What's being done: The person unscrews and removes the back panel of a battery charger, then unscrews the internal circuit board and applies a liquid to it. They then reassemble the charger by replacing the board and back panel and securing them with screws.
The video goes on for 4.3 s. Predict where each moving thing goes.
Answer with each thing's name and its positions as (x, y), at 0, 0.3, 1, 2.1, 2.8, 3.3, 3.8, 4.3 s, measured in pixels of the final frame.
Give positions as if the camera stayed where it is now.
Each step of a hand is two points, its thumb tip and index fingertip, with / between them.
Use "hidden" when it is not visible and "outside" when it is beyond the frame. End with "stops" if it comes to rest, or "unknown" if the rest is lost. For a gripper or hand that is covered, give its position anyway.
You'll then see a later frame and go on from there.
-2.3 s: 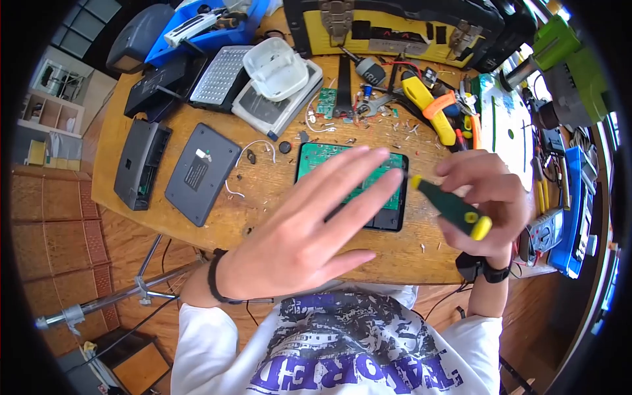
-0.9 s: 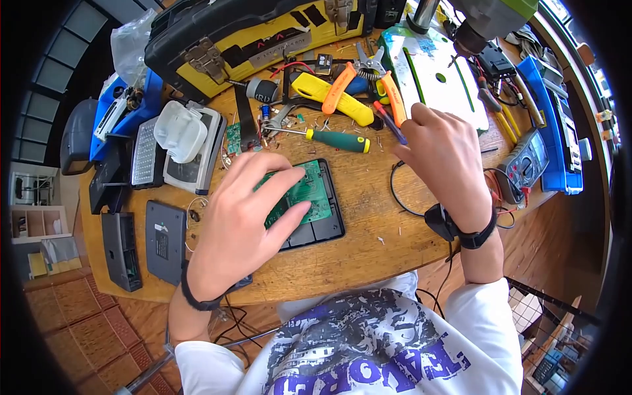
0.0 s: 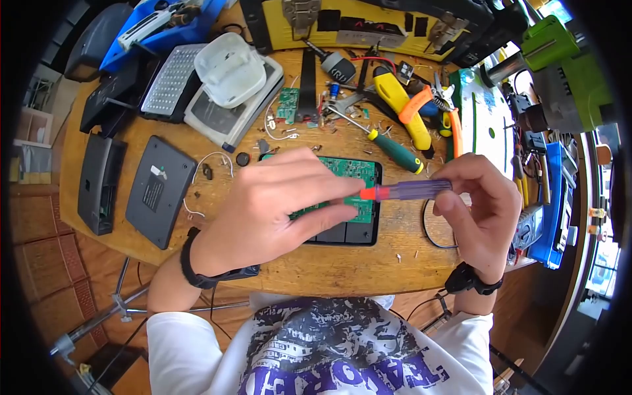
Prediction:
purple and red screwdriver: (395, 192) (374, 196) (379, 200) (425, 179) (427, 185) (403, 167) (425, 151) (424, 151)
black charger body with green circuit board: (321, 200) (321, 200) (321, 200) (321, 200) (344, 199) (346, 203) stops
left hand: (347, 215)/(357, 178) (346, 220)/(350, 198) (354, 223)/(353, 219) (364, 227)/(356, 211) (342, 248)/(372, 156) (317, 250)/(336, 148) (327, 243)/(343, 155) (320, 238)/(334, 154)
right hand: (432, 196)/(439, 176) (394, 193)/(392, 164) (402, 187)/(394, 174) (461, 148)/(443, 145) (459, 163)/(445, 147) (438, 167)/(427, 126) (459, 141)/(442, 114) (450, 151)/(435, 122)

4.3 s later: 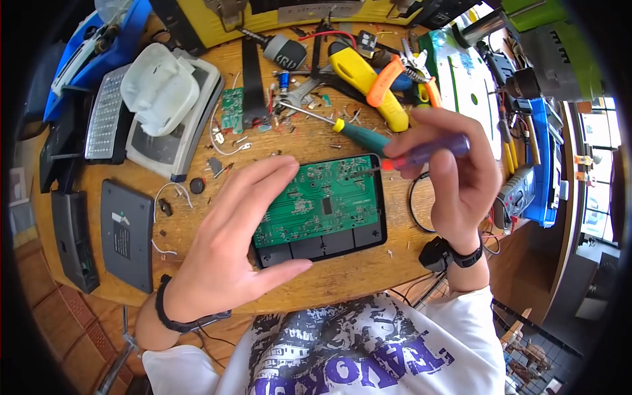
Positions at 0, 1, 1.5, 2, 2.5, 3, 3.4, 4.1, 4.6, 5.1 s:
purple and red screwdriver: (410, 159) (414, 151) (415, 156) (404, 168) (402, 183) (404, 196) (406, 187) (407, 192) (407, 182) (394, 179)
right hand: (442, 150)/(416, 107) (451, 138)/(426, 102) (445, 142)/(420, 108) (425, 174)/(411, 116) (424, 195)/(406, 113) (399, 200)/(377, 170) (405, 187)/(390, 134) (382, 192)/(389, 179) (384, 175)/(392, 172) (388, 182)/(387, 156)

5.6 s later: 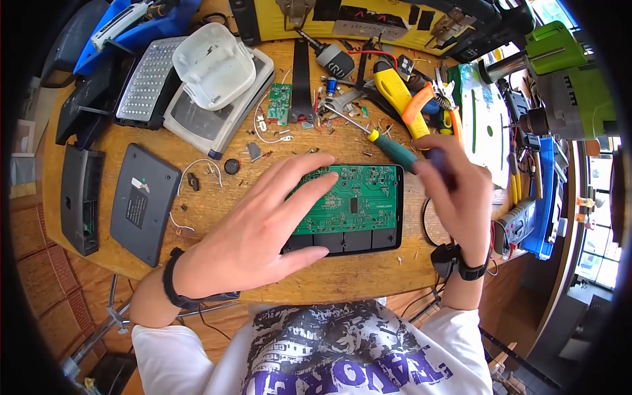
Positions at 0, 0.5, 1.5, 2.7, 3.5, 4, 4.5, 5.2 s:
purple and red screwdriver: (438, 166) (402, 171) stops
stubby black and gray screwdriver: (334, 60) (334, 60) (417, 169) (414, 172) (413, 172) (412, 175) (417, 177) (421, 173)
right hand: (421, 160)/(434, 142) (396, 136)/(409, 113) (402, 187)/(413, 140) (409, 188)/(417, 128) (416, 192)/(418, 123) (414, 194)/(415, 128) (398, 197)/(423, 136) (404, 190)/(433, 133)

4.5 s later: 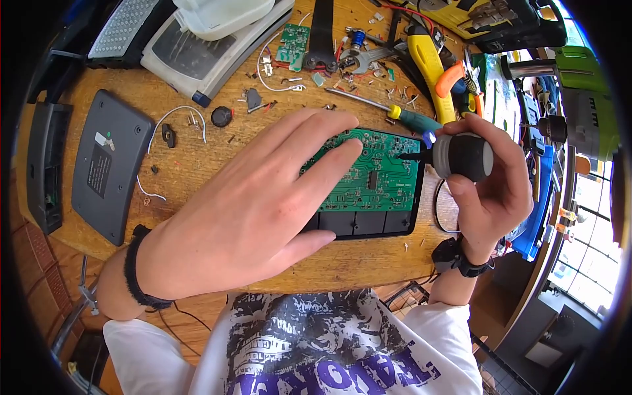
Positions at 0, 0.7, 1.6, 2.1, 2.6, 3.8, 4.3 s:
stubby black and gray screwdriver: (458, 157) (459, 153) (454, 161) (442, 158) (451, 154) (452, 145) (453, 147)
left hand: (320, 236)/(365, 150) (318, 234)/(363, 150) (315, 234)/(363, 151) (313, 233)/(362, 150) (313, 232)/(355, 154) (303, 231)/(347, 148) (308, 234)/(356, 150)
right hand: (435, 177)/(472, 113) (442, 170)/(480, 113) (442, 186)/(473, 113) (452, 188)/(460, 96) (422, 176)/(467, 110) (460, 159)/(473, 94) (463, 163)/(477, 92)

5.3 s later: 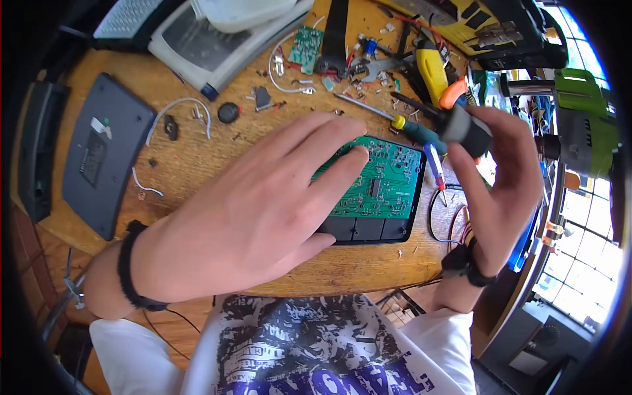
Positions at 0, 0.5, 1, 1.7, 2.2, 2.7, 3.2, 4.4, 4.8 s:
purple and red screwdriver: (436, 168) (437, 166) (438, 164) (471, 152) (471, 158) (477, 176) (470, 195) stops
stubby black and gray screwdriver: (462, 129) (384, 26) stops
left hand: (317, 238)/(366, 160) (326, 240)/(371, 158) (323, 240)/(374, 158) (319, 239)/(374, 154) (316, 243)/(374, 153) (317, 241)/(379, 152) (320, 239)/(383, 156) stops
right hand: (452, 146)/(475, 109) (389, 35)/(399, 10) (438, 177)/(449, 167) (460, 154)/(486, 126) (459, 161)/(489, 134) (481, 176)/(478, 159) (461, 179)/(469, 168) (491, 207)/(482, 167) (519, 201)/(481, 142)

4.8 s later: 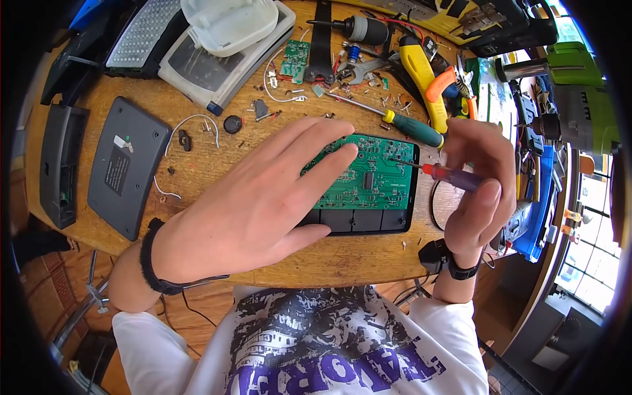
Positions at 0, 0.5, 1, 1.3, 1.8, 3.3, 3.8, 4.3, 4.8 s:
purple and red screwdriver: (449, 176) (460, 166) (451, 159) (463, 192) (459, 175) (458, 179) (484, 157) (504, 163) (504, 166)
left hand: (316, 229)/(363, 152) (315, 228)/(364, 150) (316, 228)/(364, 151) (317, 229)/(363, 150) (315, 229)/(363, 151) (315, 228)/(364, 151) (371, 182)/(388, 151) (399, 166)/(397, 156) (279, 45)/(273, 34)
right hand: (497, 178)/(462, 126) (455, 151)/(504, 114) (463, 163)/(484, 116) (493, 207)/(466, 147) (462, 150)/(489, 119) (448, 157)/(489, 130) (484, 140)/(515, 123) (511, 145)/(536, 134) (509, 147)/(533, 133)

